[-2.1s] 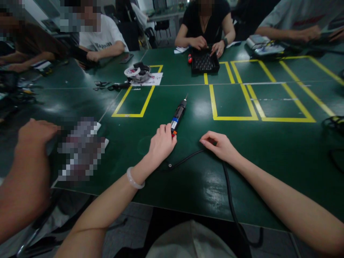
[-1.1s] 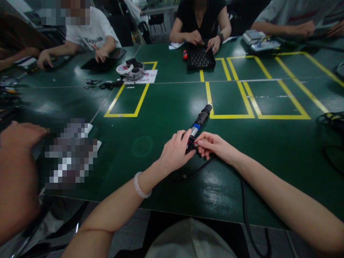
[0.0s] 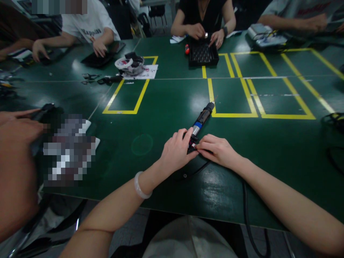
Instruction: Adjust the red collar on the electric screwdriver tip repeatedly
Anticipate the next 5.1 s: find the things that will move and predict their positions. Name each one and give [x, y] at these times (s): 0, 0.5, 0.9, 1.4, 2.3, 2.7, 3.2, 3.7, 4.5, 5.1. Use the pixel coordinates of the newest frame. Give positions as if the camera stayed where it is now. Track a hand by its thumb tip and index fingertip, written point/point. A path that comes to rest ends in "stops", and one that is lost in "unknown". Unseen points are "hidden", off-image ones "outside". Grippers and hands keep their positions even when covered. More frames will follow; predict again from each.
black and blue corded electric screwdriver: [197, 129] [194, 128] [162, 117] [122, 103] [128, 105] [161, 118] [197, 127] stops
left hand: [198, 151]/[193, 130] [191, 145]/[190, 126] [161, 129]/[156, 114] [127, 111]/[117, 105] [134, 115]/[125, 110] [163, 128]/[158, 118] [196, 142]/[194, 126] [196, 146]/[194, 127] [195, 147]/[194, 127] [198, 144]/[194, 126]
right hand: [199, 150]/[196, 151] [204, 137]/[200, 133] [209, 131]/[206, 132] [208, 131]/[205, 133] [206, 133]/[203, 136] [207, 132]/[204, 134] [199, 144]/[194, 141] [200, 138]/[204, 141] [200, 147]/[197, 147] [203, 145]/[196, 146]

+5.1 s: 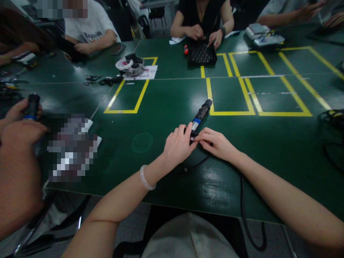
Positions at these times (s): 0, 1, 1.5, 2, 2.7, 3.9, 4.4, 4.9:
black and blue corded electric screwdriver: [195, 125] [137, 107] [122, 103] [124, 103] [173, 122] [195, 129] stops
left hand: [196, 142]/[192, 124] [140, 116]/[131, 107] [127, 112]/[116, 103] [127, 112]/[120, 107] [174, 135]/[169, 123] [195, 148]/[192, 128] [194, 149]/[192, 128] [193, 145]/[191, 128]
right hand: [201, 142]/[194, 143] [205, 130]/[204, 133] [205, 131]/[203, 134] [203, 132]/[202, 134] [201, 134]/[200, 135] [195, 147]/[195, 144] [196, 147]/[193, 147] [197, 146]/[193, 145]

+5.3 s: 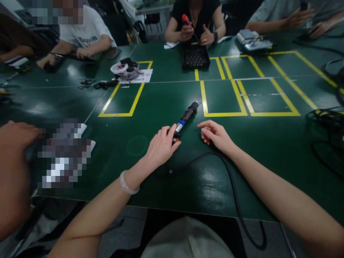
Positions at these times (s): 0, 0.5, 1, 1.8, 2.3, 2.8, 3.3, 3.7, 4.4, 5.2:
black and blue corded electric screwdriver: [180, 127] [134, 109] [118, 104] [125, 108] [169, 123] [190, 129] [190, 129] [189, 129] [190, 128] [153, 115]
left hand: [179, 142]/[176, 125] [139, 119]/[131, 110] [122, 113]/[112, 107] [128, 116]/[123, 110] [170, 136]/[166, 124] [190, 144]/[188, 128] [190, 148]/[187, 128] [190, 148]/[186, 129] [192, 148]/[186, 128] [154, 127]/[149, 113]
right hand: [201, 129]/[198, 128] [200, 130]/[198, 128] [199, 131]/[197, 129] [198, 132]/[197, 130] [197, 134]/[194, 132] [189, 143]/[191, 143] [190, 137]/[194, 141] [189, 148]/[189, 145] [191, 148]/[187, 147] [198, 131]/[196, 135]

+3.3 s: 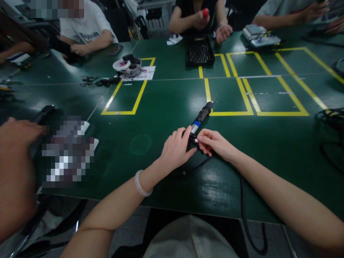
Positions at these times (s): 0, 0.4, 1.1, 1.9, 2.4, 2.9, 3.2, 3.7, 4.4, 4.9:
black and blue corded electric screwdriver: [195, 128] [194, 128] [195, 128] [157, 114] [121, 101] [120, 101] [122, 103] [158, 119] [193, 126] [193, 125]
left hand: [194, 148]/[192, 127] [194, 148]/[191, 128] [197, 148]/[191, 127] [157, 126]/[152, 112] [124, 110]/[115, 103] [126, 110]/[115, 104] [125, 110]/[120, 107] [159, 129]/[155, 120] [193, 142]/[189, 125] [193, 144]/[189, 125]
right hand: [195, 137]/[200, 141] [194, 148]/[194, 145] [197, 148]/[191, 147] [204, 130]/[201, 134] [203, 132]/[200, 135] [203, 132]/[200, 135] [202, 132]/[200, 136] [201, 132]/[198, 135] [193, 141]/[194, 140] [193, 136]/[197, 139]

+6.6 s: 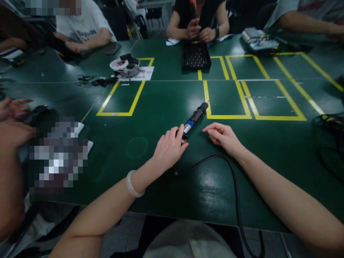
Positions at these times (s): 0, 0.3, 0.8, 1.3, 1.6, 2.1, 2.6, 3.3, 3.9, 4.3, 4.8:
black and blue corded electric screwdriver: [188, 128] [170, 122] [132, 106] [121, 103] [121, 102] [132, 109] [174, 126] [194, 131] stops
left hand: [185, 143]/[183, 126] [169, 136]/[165, 120] [136, 117]/[126, 106] [127, 112]/[115, 102] [127, 112]/[117, 105] [135, 117]/[129, 114] [175, 138]/[170, 126] [192, 151]/[189, 132] [190, 152]/[189, 131] [191, 151]/[189, 131] [191, 148]/[189, 131]
right hand: [207, 130]/[204, 132] [208, 129]/[205, 131] [206, 130]/[203, 132] [203, 131]/[201, 134] [203, 133]/[201, 135] [202, 133]/[199, 135] [197, 139]/[194, 137] [192, 141]/[198, 146] [193, 152]/[190, 150] [194, 152]/[190, 152] [197, 151]/[191, 152]

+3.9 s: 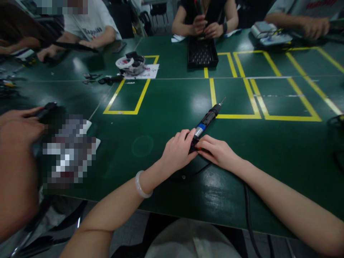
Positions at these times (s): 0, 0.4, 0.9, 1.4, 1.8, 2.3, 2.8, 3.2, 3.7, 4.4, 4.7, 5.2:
black and blue corded electric screwdriver: [199, 130] [200, 130] [200, 130] [190, 127] [157, 115] [124, 102] [122, 102] [124, 102] [153, 115] [203, 129] stops
left hand: [196, 151]/[195, 130] [197, 151]/[195, 130] [197, 148]/[195, 130] [187, 143]/[185, 126] [156, 126]/[152, 114] [126, 111]/[119, 105] [126, 112]/[115, 102] [125, 109]/[120, 106] [155, 124]/[149, 117] [200, 144]/[199, 130] [199, 148]/[198, 129] [199, 149]/[197, 129]
right hand: [199, 152]/[196, 150] [200, 152]/[196, 152] [203, 151]/[197, 152] [211, 133]/[208, 134] [211, 133]/[208, 135] [209, 134]/[206, 137] [208, 135]/[206, 137] [207, 135]/[205, 137] [206, 134]/[204, 137] [200, 143]/[200, 142] [200, 139]/[204, 142] [200, 149]/[197, 148]

